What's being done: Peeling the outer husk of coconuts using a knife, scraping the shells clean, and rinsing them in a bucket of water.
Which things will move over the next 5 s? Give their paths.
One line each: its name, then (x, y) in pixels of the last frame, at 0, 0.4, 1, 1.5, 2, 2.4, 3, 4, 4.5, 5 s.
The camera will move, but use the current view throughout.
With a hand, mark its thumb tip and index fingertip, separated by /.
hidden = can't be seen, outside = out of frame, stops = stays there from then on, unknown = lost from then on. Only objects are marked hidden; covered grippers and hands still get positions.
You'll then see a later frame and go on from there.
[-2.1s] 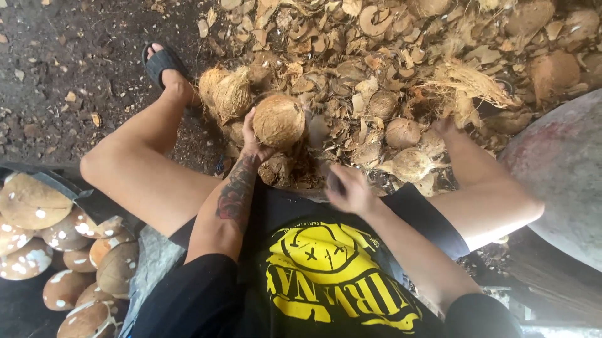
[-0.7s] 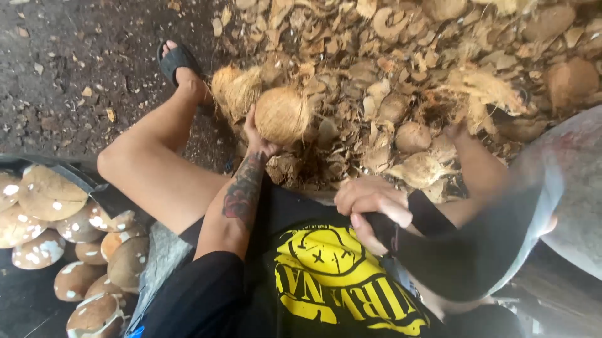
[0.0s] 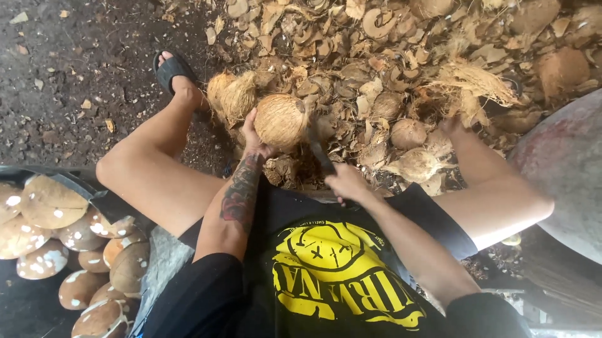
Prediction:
curved machete with black handle: (317, 148) (429, 223) (426, 178) (359, 123) (326, 142) (363, 171) (414, 197) (349, 135) (326, 149) (402, 108)
left hand: (255, 108)/(274, 102) (250, 106)/(273, 102) (253, 109)/(273, 109) (244, 104)/(266, 100) (249, 103)/(266, 96) (242, 110)/(259, 109) (253, 110)/(276, 108) (248, 104)/(275, 101) (260, 110)/(284, 108) (254, 103)/(280, 99)
right hand: (327, 183)/(329, 188) (338, 187)/(342, 188) (340, 184)/(341, 188) (344, 170)/(343, 172) (326, 175)/(327, 181) (328, 175)/(327, 172) (336, 178)/(338, 178) (340, 174)/(341, 182) (331, 187)/(332, 192) (365, 164)/(365, 159)

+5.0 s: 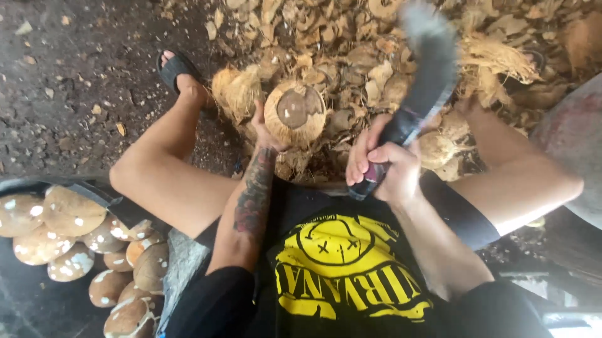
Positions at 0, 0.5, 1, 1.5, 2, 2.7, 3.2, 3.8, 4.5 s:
curved machete with black handle: (414, 103) (327, 145) (355, 149) (342, 141) (328, 144) (329, 144) (336, 158) (404, 202) (323, 143)
left hand: (260, 102)/(287, 96) (264, 105)/(288, 102) (254, 104)/(277, 97) (242, 102)/(268, 86) (270, 100)/(288, 94) (262, 105)/(288, 97) (289, 107)/(298, 90) (265, 101)/(290, 99) (262, 103)/(283, 99)
right hand: (376, 163)/(376, 158) (338, 188)/(340, 191) (351, 217)/(354, 221) (343, 177)/(344, 183) (333, 184)/(335, 190) (341, 190)/(344, 191) (330, 195)/(332, 194) (339, 190)/(342, 191) (341, 182)/(339, 176)

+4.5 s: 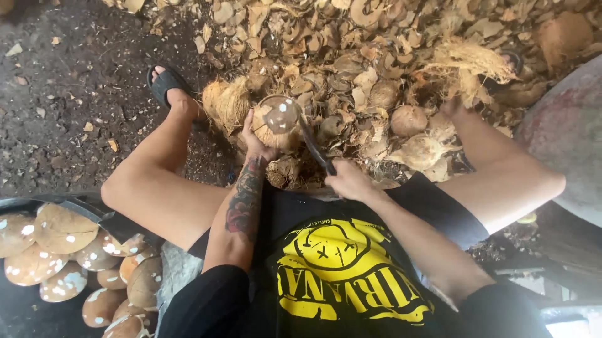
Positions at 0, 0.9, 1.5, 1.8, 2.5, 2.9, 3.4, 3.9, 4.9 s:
round brown coconut: (277, 121) (288, 123) (278, 113) (283, 125) (281, 125) (281, 126) (280, 120) (273, 105) (281, 124)
curved machete with black handle: (313, 146) (333, 142) (332, 157) (375, 120) (417, 152) (315, 150) (442, 162) (350, 121) (328, 164)
right hand: (333, 183)/(331, 177) (339, 182)/(339, 181) (333, 181)/(333, 182) (340, 172)/(341, 177) (339, 177)/(343, 178) (331, 188)/(334, 190) (345, 209)/(347, 204) (340, 156)/(343, 169) (331, 184)/(330, 189)

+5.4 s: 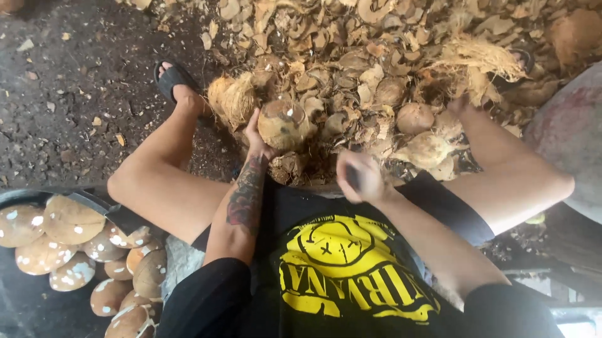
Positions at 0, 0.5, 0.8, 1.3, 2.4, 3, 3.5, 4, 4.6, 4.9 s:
curved machete with black handle: (352, 167) (368, 145) (350, 166) (311, 143) (401, 187) (403, 194) (401, 134) (364, 123) (375, 111) (371, 169)
left hand: (255, 109)/(276, 107) (265, 109)/(284, 111) (262, 107)/(280, 107) (256, 107)/(275, 106) (256, 107)/(273, 106) (256, 109)/(274, 108) (253, 104)/(272, 101) (255, 95)/(274, 95) (265, 103)/(291, 103) (266, 106)/(282, 104)
right hand: (340, 175)/(340, 178) (340, 179)/(344, 183) (347, 178)/(347, 180) (325, 181)/(327, 170) (336, 172)/(338, 171) (336, 176)/(339, 175) (344, 175)/(345, 179) (350, 166)/(352, 168) (359, 158)/(360, 149) (339, 175)/(340, 175)

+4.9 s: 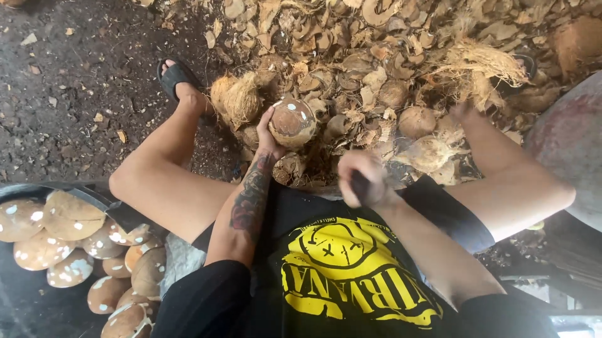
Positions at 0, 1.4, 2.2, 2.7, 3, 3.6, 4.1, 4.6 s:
curved machete with black handle: (374, 171) (321, 143) (340, 148) (319, 148) (351, 123) (350, 124) (329, 152) (324, 147)
left hand: (270, 107)/(286, 106) (265, 103)/(284, 104) (264, 103)/(283, 102) (262, 108)/(278, 107) (265, 106)/(280, 106) (256, 110)/(275, 109) (256, 106)/(271, 104) (257, 105)/(274, 102)
right hand: (342, 176)/(343, 177) (330, 184)/(333, 184) (346, 176)/(348, 182) (331, 178)/(331, 171) (346, 166)/(347, 168) (342, 172)/(341, 172) (332, 186)/(334, 183) (333, 179)/(332, 178)

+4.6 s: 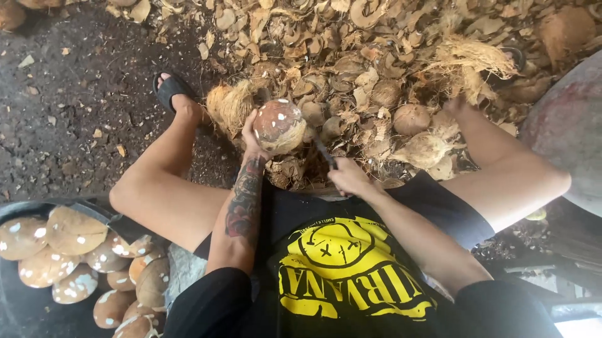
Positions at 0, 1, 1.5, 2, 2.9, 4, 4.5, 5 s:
round brown coconut: (279, 126) (289, 118) (281, 135) (288, 124) (286, 130) (291, 133) (281, 123) (282, 129)
curved machete with black handle: (322, 148) (335, 134) (459, 254) (316, 140) (344, 129) (338, 151) (329, 160) (332, 154)
left hand: (254, 111)/(270, 107) (264, 103)/(280, 102) (262, 116)/(277, 118) (264, 107)/(279, 102) (262, 108)/(280, 106) (267, 112)/(284, 112) (254, 107)/(272, 106) (258, 112)/(276, 115)
right hand: (332, 180)/(332, 178) (328, 176)/(331, 174) (375, 207)/(374, 205) (328, 182)/(327, 179) (339, 172)/(342, 176) (335, 175)/(339, 182) (328, 180)/(330, 182) (327, 173)/(325, 171)

